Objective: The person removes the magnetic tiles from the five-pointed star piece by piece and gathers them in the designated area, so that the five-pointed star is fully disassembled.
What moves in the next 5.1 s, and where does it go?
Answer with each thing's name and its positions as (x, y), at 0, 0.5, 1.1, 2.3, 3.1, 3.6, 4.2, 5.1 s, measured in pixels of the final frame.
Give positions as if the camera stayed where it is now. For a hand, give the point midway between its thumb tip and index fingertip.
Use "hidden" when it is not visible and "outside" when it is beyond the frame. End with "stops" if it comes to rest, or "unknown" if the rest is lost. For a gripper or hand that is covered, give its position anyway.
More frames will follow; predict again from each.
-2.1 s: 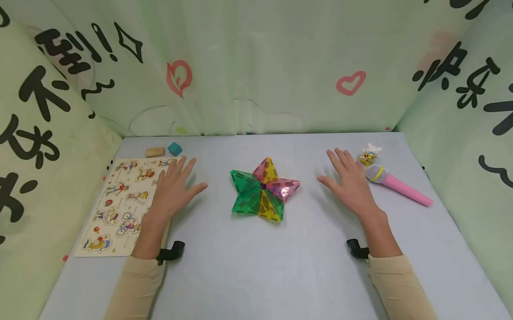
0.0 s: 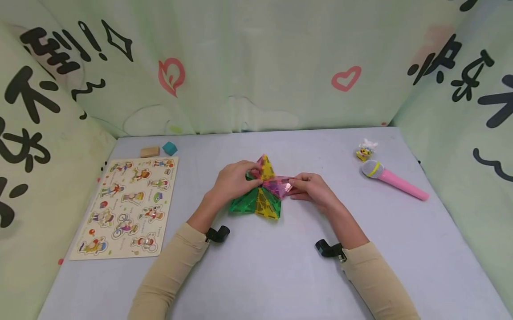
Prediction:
pink triangle tile: (277, 188) (277, 188) (277, 187) (278, 187) (280, 187) (281, 188) (284, 189) (298, 151)
left hand: (268, 175) (268, 175) (269, 175) (271, 179) (276, 181) (285, 179) stops
right hand: (295, 183) (297, 182) (299, 181) (299, 179) (300, 180) (300, 180) (303, 180) (316, 150)

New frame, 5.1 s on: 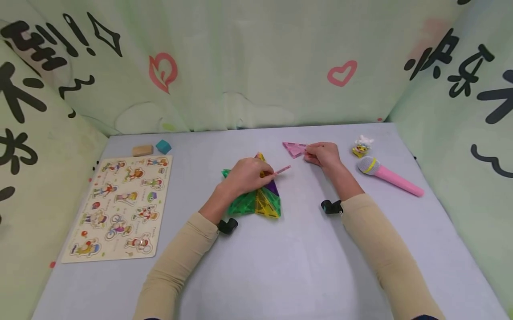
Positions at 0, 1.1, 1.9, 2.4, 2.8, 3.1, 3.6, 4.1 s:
pink triangle tile: (281, 171) (278, 174) (301, 168) (316, 164) stops
left hand: (281, 177) (277, 180) (275, 180) (275, 180) (274, 184) (271, 189) stops
right hand: (313, 147) (292, 169) (320, 163) (332, 170) (299, 177) (280, 177) (281, 178) (286, 176)

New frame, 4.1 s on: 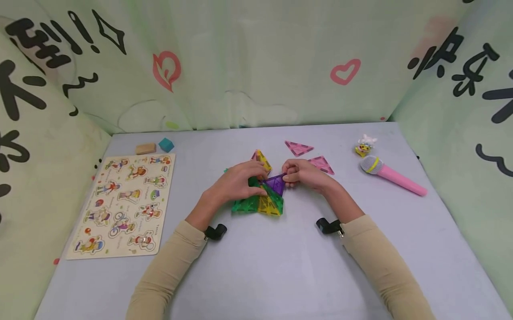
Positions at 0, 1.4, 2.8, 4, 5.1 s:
purple triangle tile: (276, 183) (327, 192) (332, 190) stops
green triangle tile: (276, 199) (276, 199) (275, 195) (367, 196) (360, 197)
right hand: (289, 175) (324, 181) (285, 190) (325, 190) (284, 204)

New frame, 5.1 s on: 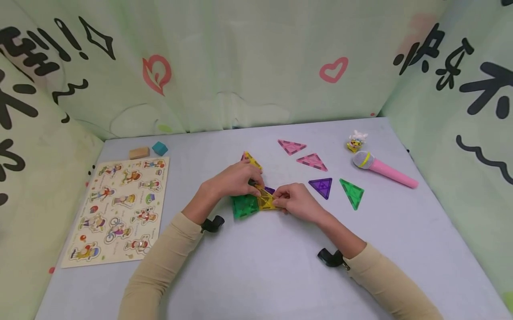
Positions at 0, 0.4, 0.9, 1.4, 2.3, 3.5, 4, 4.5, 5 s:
yellow triangle tile: (267, 200) (281, 186) (281, 167) stops
purple triangle tile: (269, 190) (269, 190) (269, 190) (265, 196) (284, 192) hidden (297, 202) stops
pink triangle tile: (244, 158) (243, 158) (243, 158) (242, 158) (241, 157) (240, 168) stops
left hand: (269, 192) (269, 191) (270, 189) (270, 189) (266, 188) (242, 208) (248, 212) stops
right hand: (279, 202) (294, 189) (295, 169) (281, 189) (299, 190) (265, 200) (264, 203) (263, 204) (262, 210)

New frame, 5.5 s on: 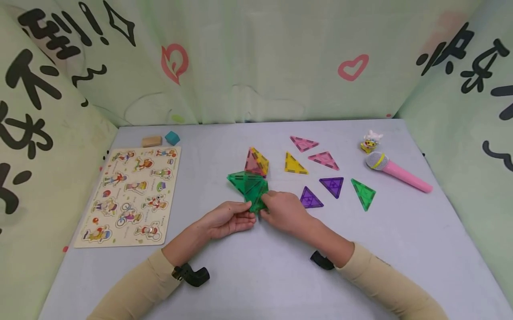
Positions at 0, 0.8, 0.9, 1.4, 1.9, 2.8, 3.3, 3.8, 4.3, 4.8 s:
green triangle tile: (258, 200) (273, 181) (275, 173) (272, 137) (269, 142) stops
green triangle tile: (250, 196) (251, 197) (251, 197) (250, 195) (249, 196) (249, 196) (248, 197) (232, 194) (211, 158) (236, 165)
small green triangle tile: hidden (259, 195) (260, 195) (258, 196) (258, 196) (257, 196) (256, 197) (237, 188) (211, 155) (240, 162)
left hand: (260, 205) (257, 204) (257, 205) (256, 204) (256, 205) (257, 204) (255, 206) (240, 203) (219, 171) (243, 178)
right hand: (271, 209) (284, 187) (286, 178) (283, 138) (281, 147) (266, 175) (267, 175) (267, 175) (268, 176) (259, 172)

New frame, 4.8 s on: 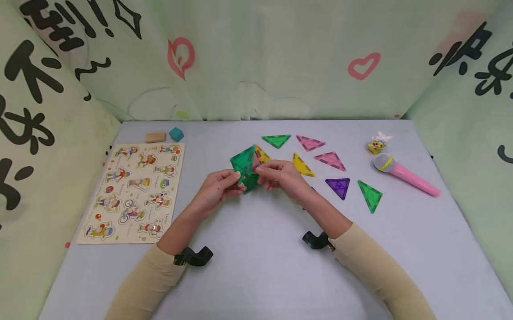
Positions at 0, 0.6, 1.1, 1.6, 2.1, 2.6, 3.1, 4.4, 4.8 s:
green triangle tile: (242, 164) (232, 150) (210, 148) stops
small green triangle tile: (246, 161) (252, 154) (245, 130) (238, 134) (243, 137) stops
yellow triangle tile: (263, 155) (263, 155) (263, 155) (263, 155) (263, 155) (266, 161) (267, 170) (269, 182) (269, 178)
pink triangle tile: (256, 160) (256, 160) (256, 160) (256, 160) (256, 160) (257, 163) (258, 172) (247, 179) (247, 180)
green tile pyramid: (248, 182) (248, 182) (248, 182) (248, 182) (248, 182) (248, 182) (251, 189) (246, 202) (246, 204)
left hand: (249, 177) (240, 166) (220, 159) (219, 162) (222, 165) (259, 158) (262, 167) (248, 176) (248, 179)
right hand: (265, 171) (262, 165) (259, 138) (256, 138) (259, 134) (271, 154) (271, 161) (271, 172) (272, 169)

